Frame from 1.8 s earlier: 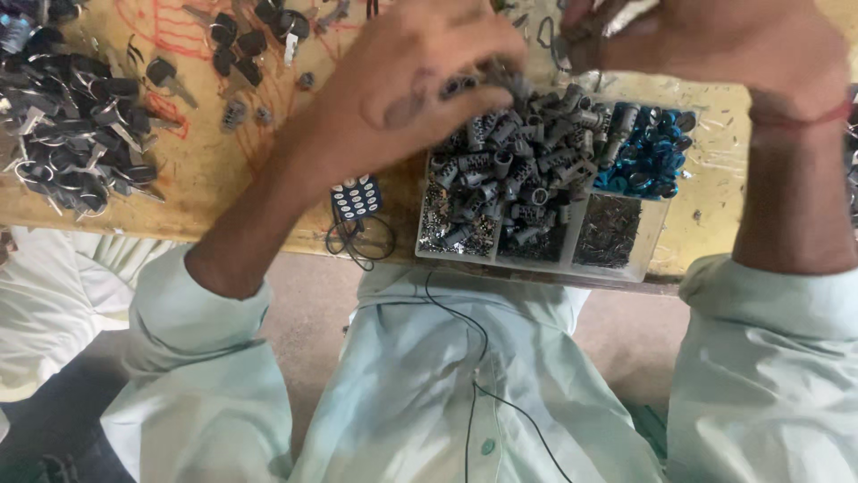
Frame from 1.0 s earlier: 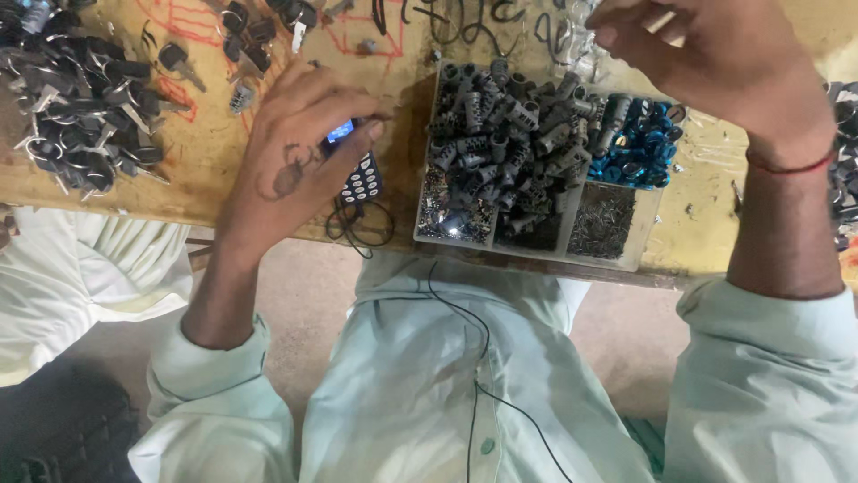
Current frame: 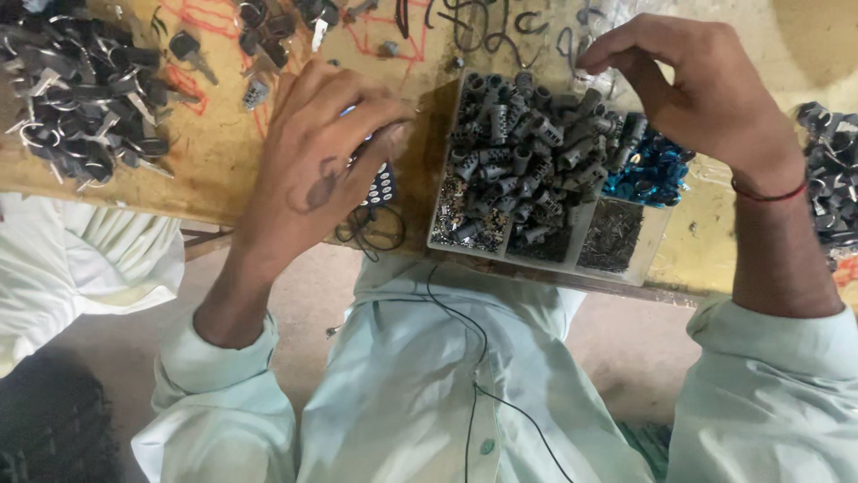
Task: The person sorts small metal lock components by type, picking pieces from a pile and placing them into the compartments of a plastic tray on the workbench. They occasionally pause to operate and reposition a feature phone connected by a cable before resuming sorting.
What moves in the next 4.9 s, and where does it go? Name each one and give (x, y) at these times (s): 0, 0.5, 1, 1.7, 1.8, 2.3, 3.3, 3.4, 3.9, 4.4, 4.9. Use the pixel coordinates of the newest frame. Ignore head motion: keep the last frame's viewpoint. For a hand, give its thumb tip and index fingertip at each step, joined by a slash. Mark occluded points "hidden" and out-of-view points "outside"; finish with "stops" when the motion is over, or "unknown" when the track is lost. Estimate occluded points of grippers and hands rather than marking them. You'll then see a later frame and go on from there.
blue feature phone: (373, 164) (373, 164) (359, 148) stops
left hand: (395, 139)/(401, 124) (361, 117)/(351, 79) (385, 167)/(329, 123) (387, 170)/(327, 111) (391, 173)/(327, 111) (390, 169)/(331, 107) (369, 171)/(308, 111) (367, 174)/(315, 116) (436, 246)/(442, 235) (369, 191)/(351, 168) (367, 178)/(327, 133)
right hand: (616, 62)/(600, 60) (700, 94)/(686, 85) (684, 113)/(669, 108) (687, 158)/(677, 142) (688, 155)/(678, 138) (689, 155)/(679, 142) (703, 177)/(701, 159) (696, 191)/(692, 174) (572, 256)/(578, 251) (580, 245)/(582, 237) (587, 242)/(587, 231)

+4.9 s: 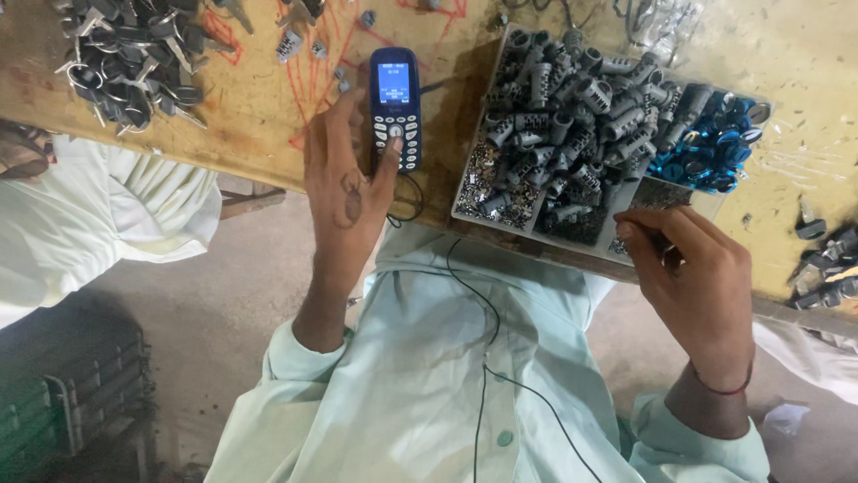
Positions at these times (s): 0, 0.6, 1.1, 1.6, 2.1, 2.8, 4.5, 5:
blue feature phone: (394, 111) (366, 100) (337, 139) (305, 182) (269, 231) (465, 288) (333, 101) (357, 101)
thin black cable: (406, 201) (408, 198) (394, 245) (380, 289) (406, 282) (491, 330) (269, 202) (270, 193)
left hand: (398, 143)/(361, 92) (394, 134)/(291, 64) unknown
right hand: (625, 229)/(627, 216) (664, 264)/(653, 262) (407, 300)/(359, 256) (386, 347)/(377, 341) (524, 316)/(508, 292) (544, 297)/(542, 285) unknown

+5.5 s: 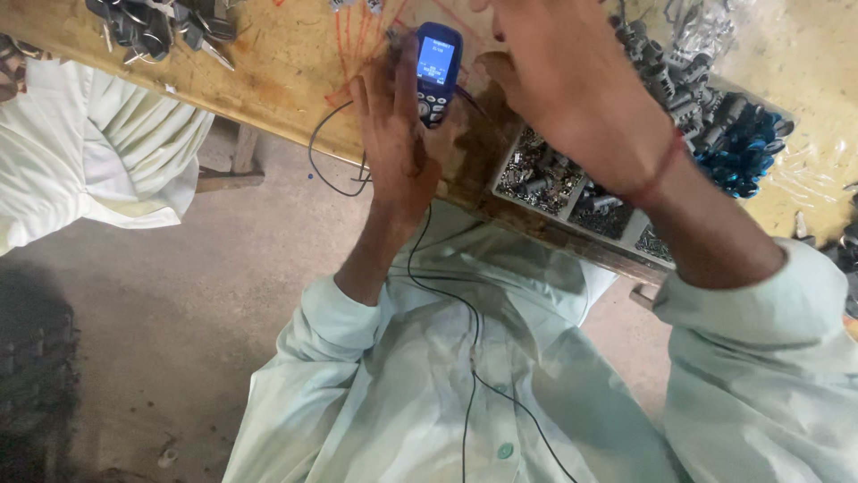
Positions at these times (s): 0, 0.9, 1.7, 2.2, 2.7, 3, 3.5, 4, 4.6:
thin black cable: (330, 158) (380, 143) stops
left hand: (455, 109)/(412, 33) (391, 88)/(382, 70) (406, 91)/(393, 78) (405, 95)/(391, 52) (404, 96)/(385, 43) (373, 84)/(345, 41) (477, 169)/(476, 135) (523, 216)/(526, 201) (508, 186)/(510, 174)

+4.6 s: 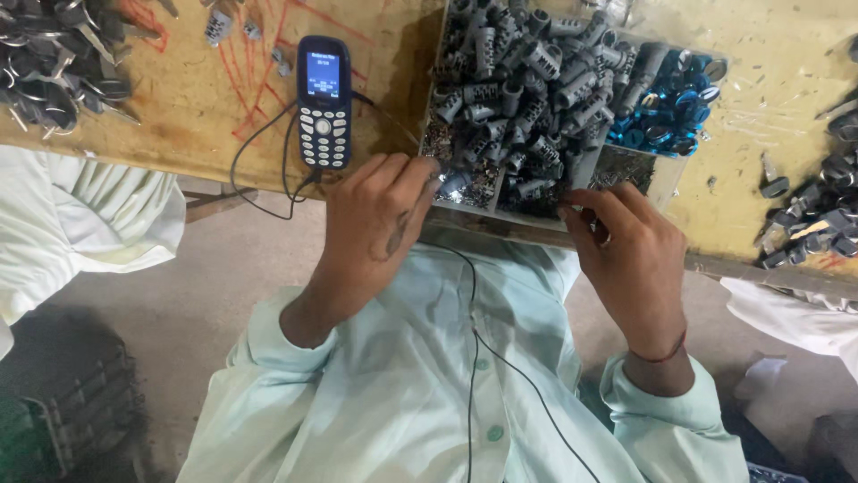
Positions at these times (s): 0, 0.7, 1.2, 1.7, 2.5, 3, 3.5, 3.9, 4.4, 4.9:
gray lock cylinder: hidden (435, 187) (553, 262) hidden hidden hidden hidden hidden hidden hidden
left hand: (433, 188)/(432, 176) (441, 199)/(428, 185) (518, 263)/(521, 244) (498, 200)/(501, 193) (496, 221)/(498, 215) (496, 216)/(495, 210) (456, 68)/outside (443, 38)/outside (477, 58)/(547, 24) (426, 68)/outside
right hand: (569, 209)/(573, 201) (563, 222)/(565, 209) (559, 266)/(563, 236) (665, 159)/(676, 148) outside unknown

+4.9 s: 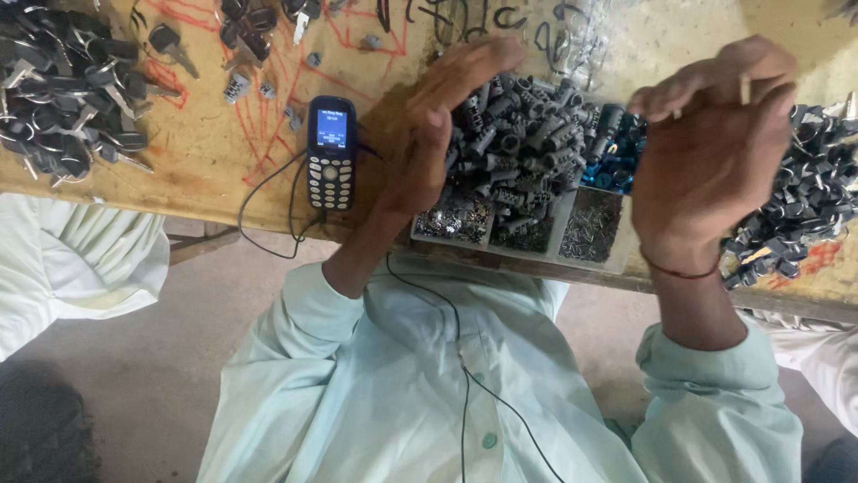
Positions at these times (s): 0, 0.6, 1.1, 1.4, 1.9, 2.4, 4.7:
gray lock cylinder: hidden hidden (433, 73) (433, 73) (429, 67) (416, 60) outside
left hand: (428, 116)/(508, 56) (375, 87)/(417, 35) (409, 117)/(414, 67) (418, 94)/(427, 65) (417, 79)/(416, 57) (422, 85)/(414, 58) outside
right hand: (799, 103)/(728, 78) (785, 59)/(769, 55) (555, 59)/(509, 60) (576, 82)/(541, 81) (459, 31)/(401, 14) (587, 34)/(586, 23) (500, 40)/(457, 39)

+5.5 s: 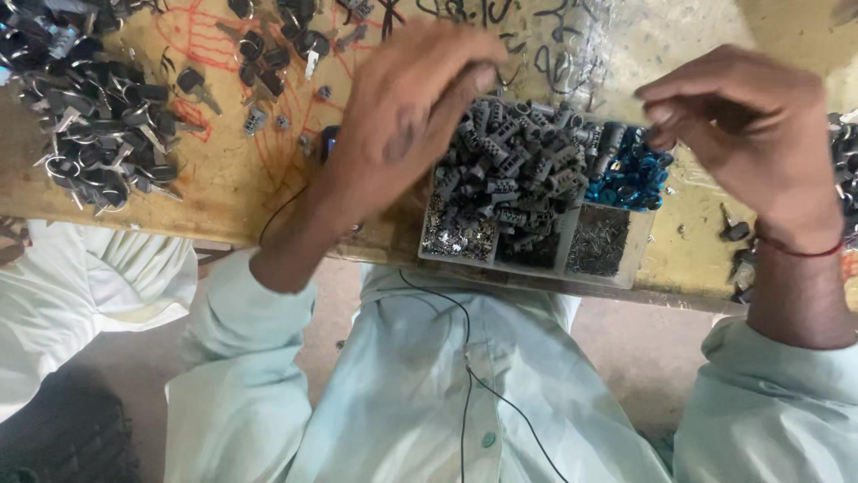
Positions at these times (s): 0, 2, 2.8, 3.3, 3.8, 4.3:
left hand: (489, 80)/(493, 65) (398, 240)/(400, 226) (427, 272)/(446, 246) (418, 270)/(435, 254) (469, 279)/(467, 258) (517, 293)/(526, 279)
right hand: (654, 103)/(650, 88) (699, 48)/(674, 55) (542, 267)/(554, 257) (541, 263)/(549, 254) (558, 260)/(561, 257) (564, 259)/(566, 259)

